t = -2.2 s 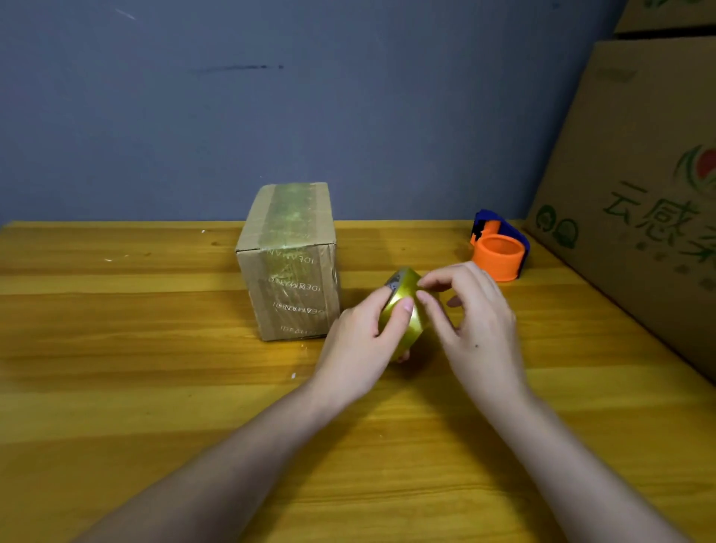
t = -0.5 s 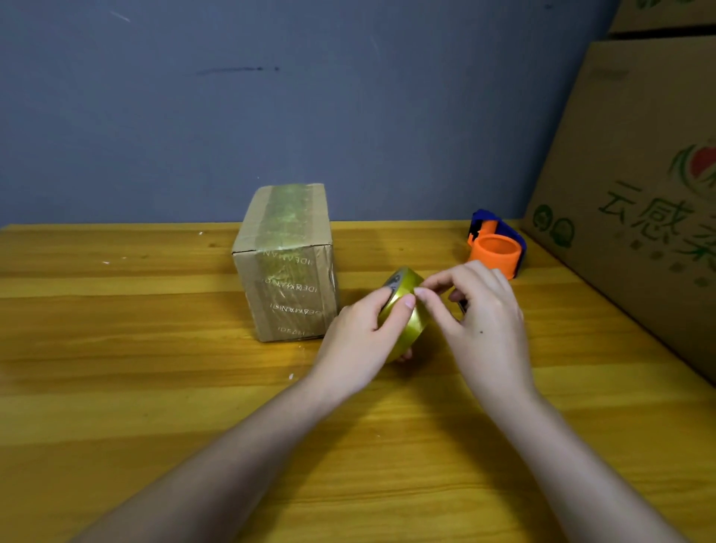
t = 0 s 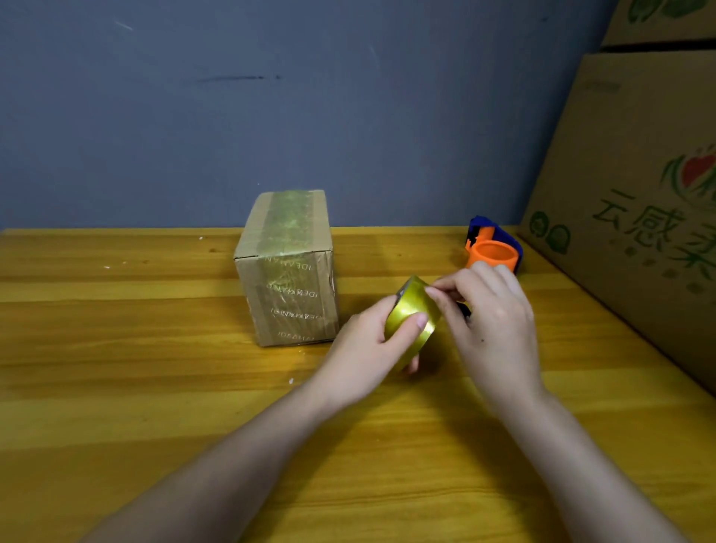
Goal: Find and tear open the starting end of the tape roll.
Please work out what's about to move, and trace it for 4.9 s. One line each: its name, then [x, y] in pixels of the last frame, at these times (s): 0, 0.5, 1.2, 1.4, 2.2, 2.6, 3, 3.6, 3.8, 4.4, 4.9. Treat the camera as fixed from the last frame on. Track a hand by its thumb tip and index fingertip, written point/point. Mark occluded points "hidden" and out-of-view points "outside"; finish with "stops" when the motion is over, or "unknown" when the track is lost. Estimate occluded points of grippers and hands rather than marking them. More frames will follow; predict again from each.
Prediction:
roll of yellowish clear tape: [411, 320] [395, 302] [414, 324] [412, 316] [405, 322] [394, 333] [374, 342] [363, 358] [359, 352] [353, 341] [352, 342]
left hand: [429, 314]/[430, 322] [417, 297]/[403, 301] [432, 308]/[412, 326] [447, 321]/[425, 303] [424, 293]/[408, 320] [409, 286]/[378, 277] [375, 231]/[374, 225] [360, 221]/[356, 227] [354, 218]/[348, 226] [340, 209]/[340, 231] [339, 216]/[345, 239]
right hand: [432, 287]/[437, 292] [425, 289]/[433, 296] [465, 265]/[471, 280] [468, 264]/[473, 274] [482, 257]/[484, 261] [431, 209]/[440, 216] [373, 212]/[381, 215] [387, 222]/[389, 223] [384, 220]/[384, 224] [379, 214]/[381, 209] [380, 228]/[362, 232]

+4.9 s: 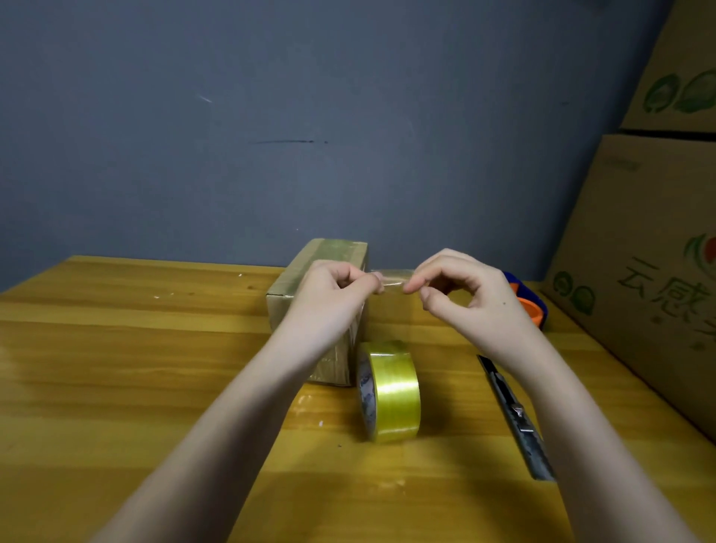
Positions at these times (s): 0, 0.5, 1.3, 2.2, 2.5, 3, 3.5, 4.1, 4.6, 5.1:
left hand: [381, 274]/[387, 296] [384, 274]/[386, 297] [370, 274]/[383, 294] [371, 276]/[383, 295] [369, 277]/[380, 298] [376, 277]/[378, 302] [379, 270]/[364, 305] [359, 258]/[343, 266] [399, 281]/[403, 278] [392, 283]/[377, 295]
right hand: [418, 288]/[402, 291] [402, 286]/[401, 274] [397, 294]/[400, 273] [395, 288]/[410, 269] [393, 290]/[404, 279] [393, 289]/[397, 288] [394, 292]/[399, 293] [399, 289]/[404, 291] stops

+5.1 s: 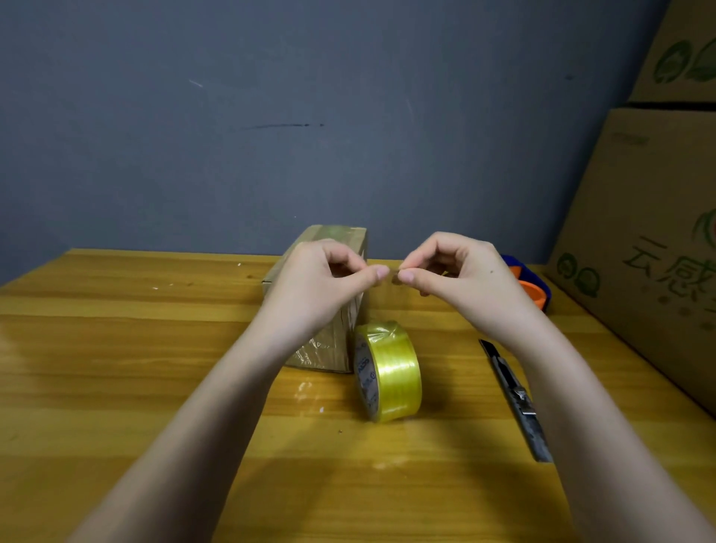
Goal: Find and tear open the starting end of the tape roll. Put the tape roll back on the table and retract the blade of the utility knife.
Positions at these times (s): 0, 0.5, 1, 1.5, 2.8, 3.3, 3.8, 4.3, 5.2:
roll of yellowish clear tape: [388, 371] [387, 369] [388, 371] [397, 380] [389, 364] [387, 371] [385, 368] [419, 376] [460, 339]
left hand: [389, 266]/[375, 280] [386, 270]/[388, 277] [363, 310]/[361, 345] [405, 337]/[420, 346] [410, 379]/[401, 386] [400, 367]/[400, 390] [421, 373]/[426, 364] [483, 431]/[436, 403] [485, 361]/[464, 331]
right hand: [398, 273]/[402, 271] [396, 270]/[397, 250] [395, 270]/[395, 276] [416, 277]/[416, 285] [404, 309]/[412, 324] [415, 306]/[385, 316] [407, 298]/[375, 305] [416, 295]/[374, 325] [474, 266]/[439, 292]

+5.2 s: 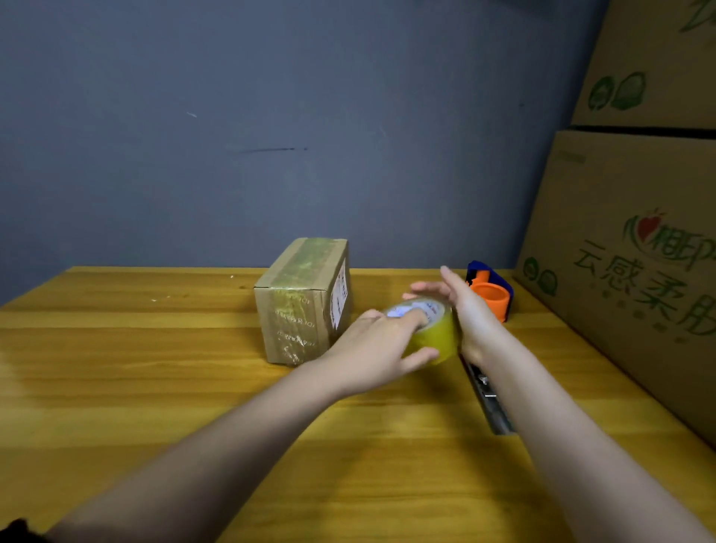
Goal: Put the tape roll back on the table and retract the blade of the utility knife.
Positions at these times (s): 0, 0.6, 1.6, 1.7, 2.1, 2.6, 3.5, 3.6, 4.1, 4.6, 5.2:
roll of yellowish clear tape: [424, 330] [425, 279] [430, 294] [430, 293] [429, 299] stops
black and silver utility knife: [488, 392] [488, 392] [488, 392] [488, 392] [488, 392] [464, 372] [393, 321] [392, 318] [390, 320] [388, 323] [382, 324]
left hand: [443, 346]/[427, 323] [441, 290]/[432, 281] [442, 310]/[441, 294] [445, 304]/[448, 283] [460, 348]/[460, 338] [448, 363]/[438, 353] [388, 344]/[387, 365] [385, 341]/[384, 364] [386, 346]/[382, 366] [385, 350]/[393, 361] [386, 357]/[391, 365]
right hand: [436, 269]/[408, 291] [455, 285]/[468, 261] [447, 289]/[446, 292] [450, 288]/[453, 290] [465, 340]/[489, 341] [440, 353]/[462, 368] [386, 320]/[373, 327] [385, 318]/[373, 327] [381, 320]/[373, 330] [377, 330]/[372, 325] [368, 337]/[368, 326]

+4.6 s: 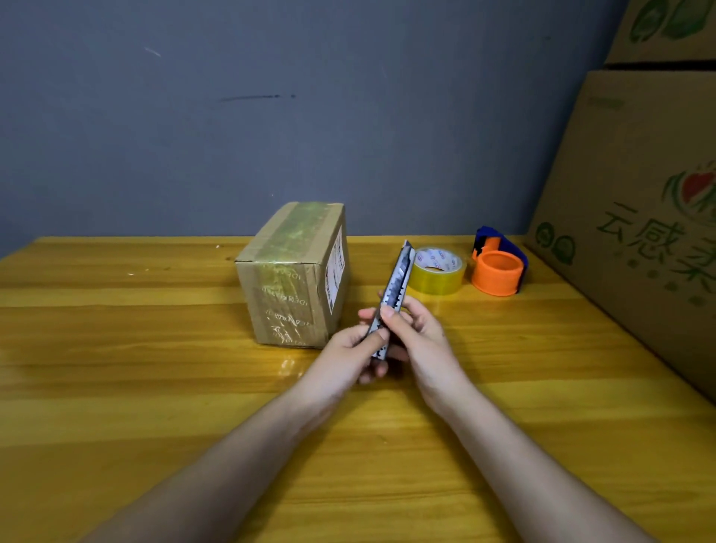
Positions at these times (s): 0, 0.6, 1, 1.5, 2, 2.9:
black and silver utility knife: [393, 300] [386, 301] [384, 299] [388, 297] [377, 295] [385, 291]
small taped cardboard box: [293, 274] [293, 274] [293, 274] [293, 274] [299, 274] [306, 267]
left hand: [389, 330]/[398, 344] [390, 338]/[396, 347] [390, 333]/[401, 340] [404, 338]/[385, 357] [332, 273]/[301, 241] [348, 272]/[326, 235]
right hand: [379, 308]/[374, 303] [370, 316]/[369, 303] [378, 310]/[370, 307] [385, 307]/[376, 305] [372, 287]/[384, 280] [385, 304]/[388, 288]

